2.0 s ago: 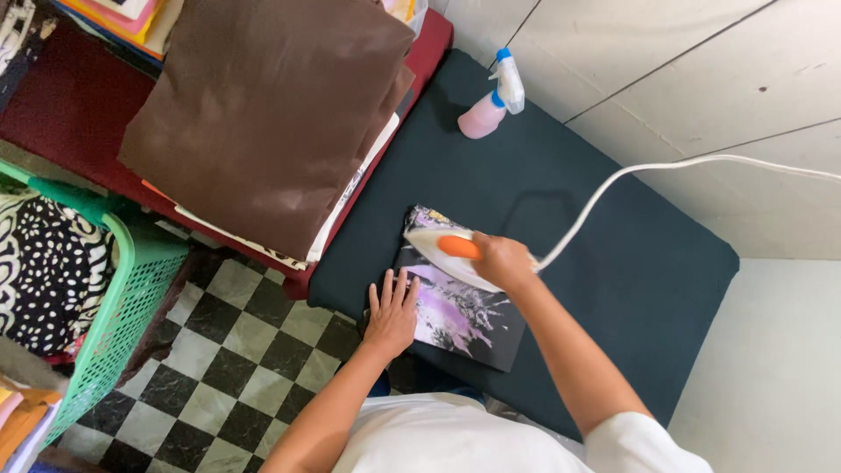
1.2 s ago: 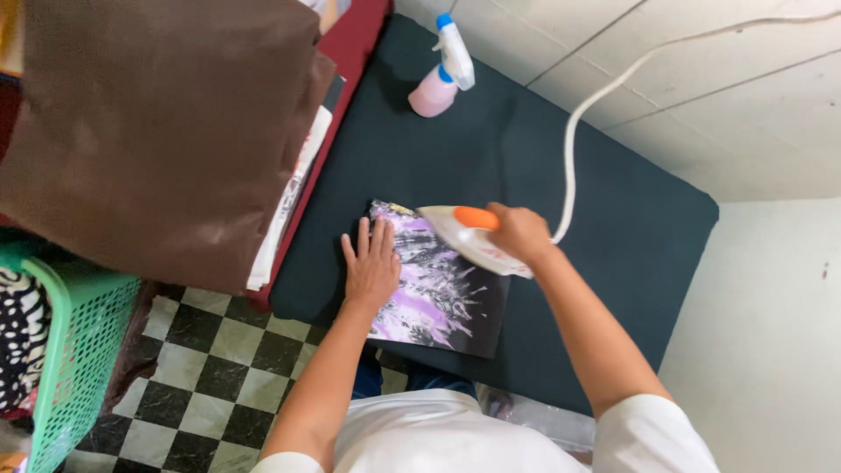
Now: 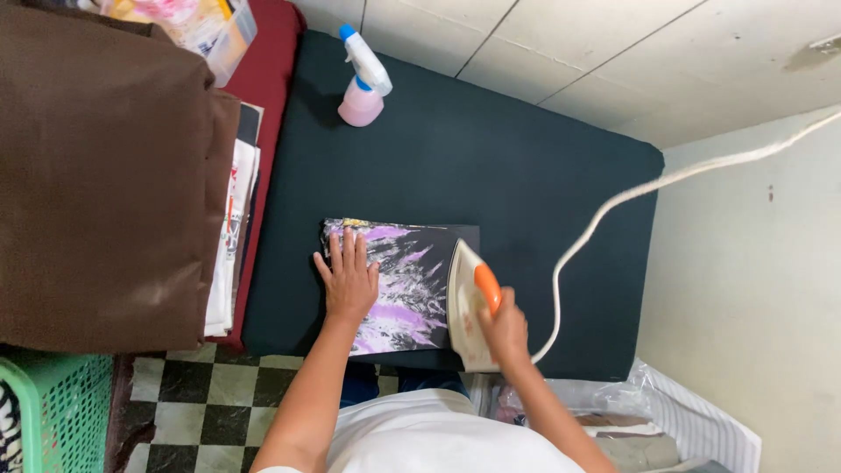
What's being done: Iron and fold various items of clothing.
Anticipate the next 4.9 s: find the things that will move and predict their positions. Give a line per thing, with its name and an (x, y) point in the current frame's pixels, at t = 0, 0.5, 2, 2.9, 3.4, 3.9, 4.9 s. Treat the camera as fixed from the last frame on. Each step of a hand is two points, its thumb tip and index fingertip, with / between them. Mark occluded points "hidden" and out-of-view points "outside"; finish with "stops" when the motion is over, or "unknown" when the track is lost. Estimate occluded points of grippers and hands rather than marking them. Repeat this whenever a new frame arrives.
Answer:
white iron with orange handle: (476, 302) (439, 248) (355, 315) (331, 366) (444, 325) (371, 287) (376, 229)
left hand: (375, 264)/(358, 235) (361, 301)/(338, 273) (341, 332)/(333, 342) (283, 356)/(275, 347) (339, 344)/(339, 328) (354, 329)/(336, 300) (354, 266)/(335, 232)
right hand: (481, 311)/(497, 296) (464, 245)/(459, 229) (390, 299)/(381, 286) (359, 354)/(356, 347) (463, 320)/(466, 310) (401, 274)/(391, 264) (400, 224)/(389, 200)

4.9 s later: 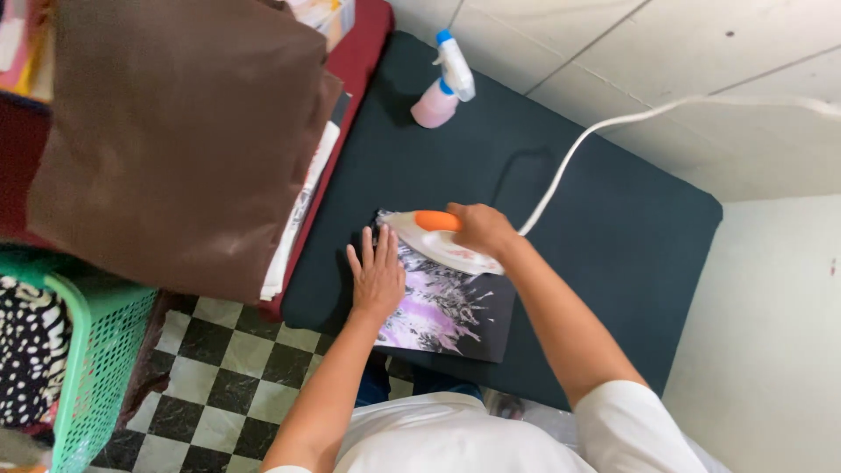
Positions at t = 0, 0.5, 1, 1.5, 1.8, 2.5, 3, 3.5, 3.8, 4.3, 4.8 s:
white iron with orange handle: (440, 236) (568, 258) (609, 284) (609, 284) (609, 284) (588, 266) (489, 286) (405, 257) (392, 236) (413, 302) (442, 343)
grey shirt with purple print: (443, 289) (443, 289) (446, 296) (451, 266) (512, 276) (461, 269) stops
left hand: (401, 267)/(390, 231) (403, 266)/(394, 234) (406, 311)/(401, 291) (441, 275)/(428, 263) (441, 195)/(453, 195) (401, 300)/(394, 291) (399, 344)/(388, 347) (348, 332)/(340, 330) (346, 335)/(340, 332) (347, 332)/(342, 332) (359, 328)/(366, 306)
right hand: (455, 235)/(448, 210) (575, 262)/(581, 251) (500, 311)/(509, 299) (497, 323)/(492, 287) (512, 365)/(507, 352) (594, 266)/(609, 251) (491, 294)/(510, 290) (400, 264)/(420, 260) (387, 238)/(407, 232) (399, 305)/(420, 298) (437, 341)/(453, 333)

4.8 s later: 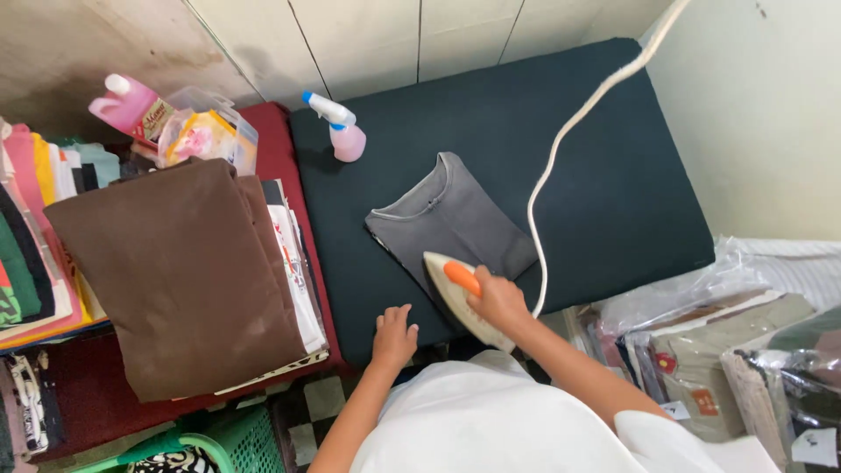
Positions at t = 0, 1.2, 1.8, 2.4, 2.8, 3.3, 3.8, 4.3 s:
white iron with orange handle: (464, 292) (520, 226) (482, 156) (517, 207) (521, 246) (417, 252) (389, 236) (447, 304)
left hand: (414, 328)/(408, 309) (452, 305)/(407, 277) (457, 302)/(410, 278) (455, 303)/(409, 276) (448, 301)/(406, 278) (427, 328)/(380, 297) (423, 350)/(384, 298) (417, 346)/(382, 297)
right hand: (471, 297)/(480, 282) (527, 235)/(532, 221) (483, 154)/(493, 141) (525, 212)/(531, 199) (532, 252)/(538, 244) (425, 257)/(434, 246) (394, 244)/(405, 230) (461, 327)/(466, 313)

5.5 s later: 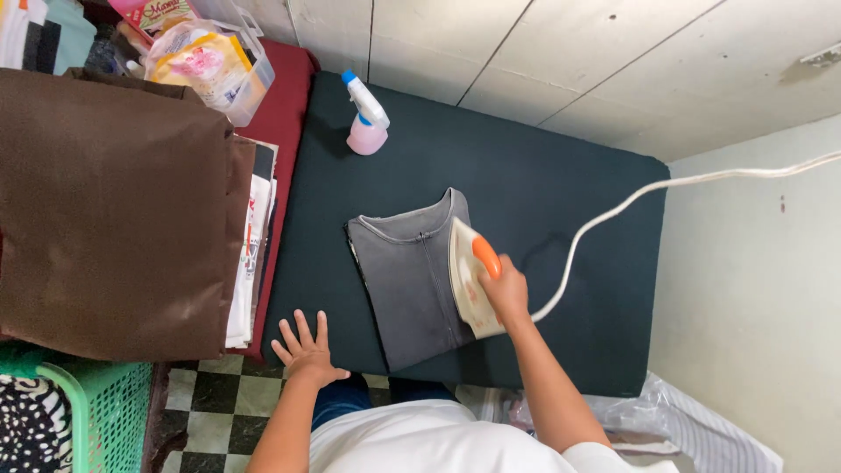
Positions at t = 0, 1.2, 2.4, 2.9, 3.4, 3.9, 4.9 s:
white iron with orange handle: (477, 273) (531, 318) (485, 300) (524, 287) (513, 279) stops
grey shirt with purple print: (418, 280) (418, 280) (425, 290) (425, 289) (418, 302) (427, 316) (118, 176)
left hand: (348, 375)/(319, 311) (338, 366)/(323, 309) (405, 346)/(398, 340) (405, 347)/(398, 326) (386, 371)/(378, 341) (387, 339)/(385, 312) outside
right hand: (482, 271)/(494, 267) (539, 322)/(555, 317) (492, 299)/(506, 287) (531, 288)/(549, 275) (462, 303)/(476, 302) (460, 313)/(456, 297) (99, 246)/(120, 179)

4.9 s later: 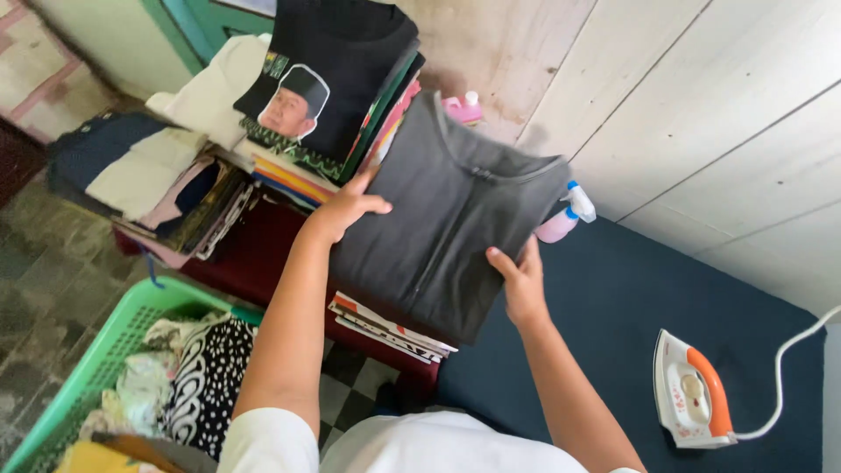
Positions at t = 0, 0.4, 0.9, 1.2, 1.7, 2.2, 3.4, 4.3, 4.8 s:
white iron with orange handle: (692, 390) (692, 390) (692, 390) (692, 390) (692, 390) (692, 390) (692, 390) (692, 390) (709, 377)
yellow and white floral garment: (95, 459) (95, 459) (95, 459) (95, 459) (95, 459) outside outside outside (626, 353)
left hand: (385, 207)/(394, 169) (384, 224)/(384, 193) (440, 277)/(428, 239) (400, 335)/(385, 302) outside outside (207, 403)/(286, 363) (523, 418)/(529, 401) (523, 340)/(516, 325)
right hand: (491, 251)/(507, 218) (480, 249)/(495, 234) (506, 261)/(533, 241) (494, 297)/(501, 280) (405, 358)/(399, 352) outside outside outside/(785, 467) (745, 385)/(760, 361)

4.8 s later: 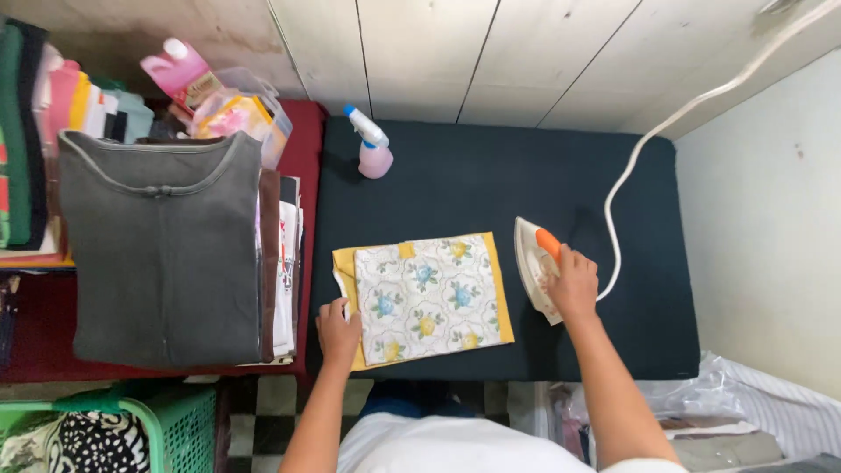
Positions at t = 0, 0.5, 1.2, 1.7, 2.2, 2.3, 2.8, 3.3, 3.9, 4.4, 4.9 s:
white iron with orange handle: (541, 265) (503, 190) stops
yellow and white floral garment: (423, 300) (422, 298) (471, 287) (487, 293) (485, 290) (483, 286) (481, 292) (469, 289) (451, 291) (456, 293) (450, 296)
left hand: (355, 312)/(344, 300) (376, 317)/(364, 322) (496, 310)/(503, 299) (417, 295)/(394, 290) (438, 300)/(430, 290) (453, 300)/(449, 288) (461, 280)/(464, 281) (390, 298)/(400, 293) (341, 288)/(344, 279) (346, 315)/(339, 304) (348, 282)/(343, 279)
right hand: (557, 269)/(562, 243) (513, 184)/(511, 153) (567, 291)/(560, 278) (646, 294)/(651, 281) (588, 293)/(581, 284) (573, 297)/(566, 288) (547, 372)/(531, 372) (472, 376)/(462, 361) (450, 383)/(442, 370) (472, 363)/(465, 350) (584, 274)/(581, 265)

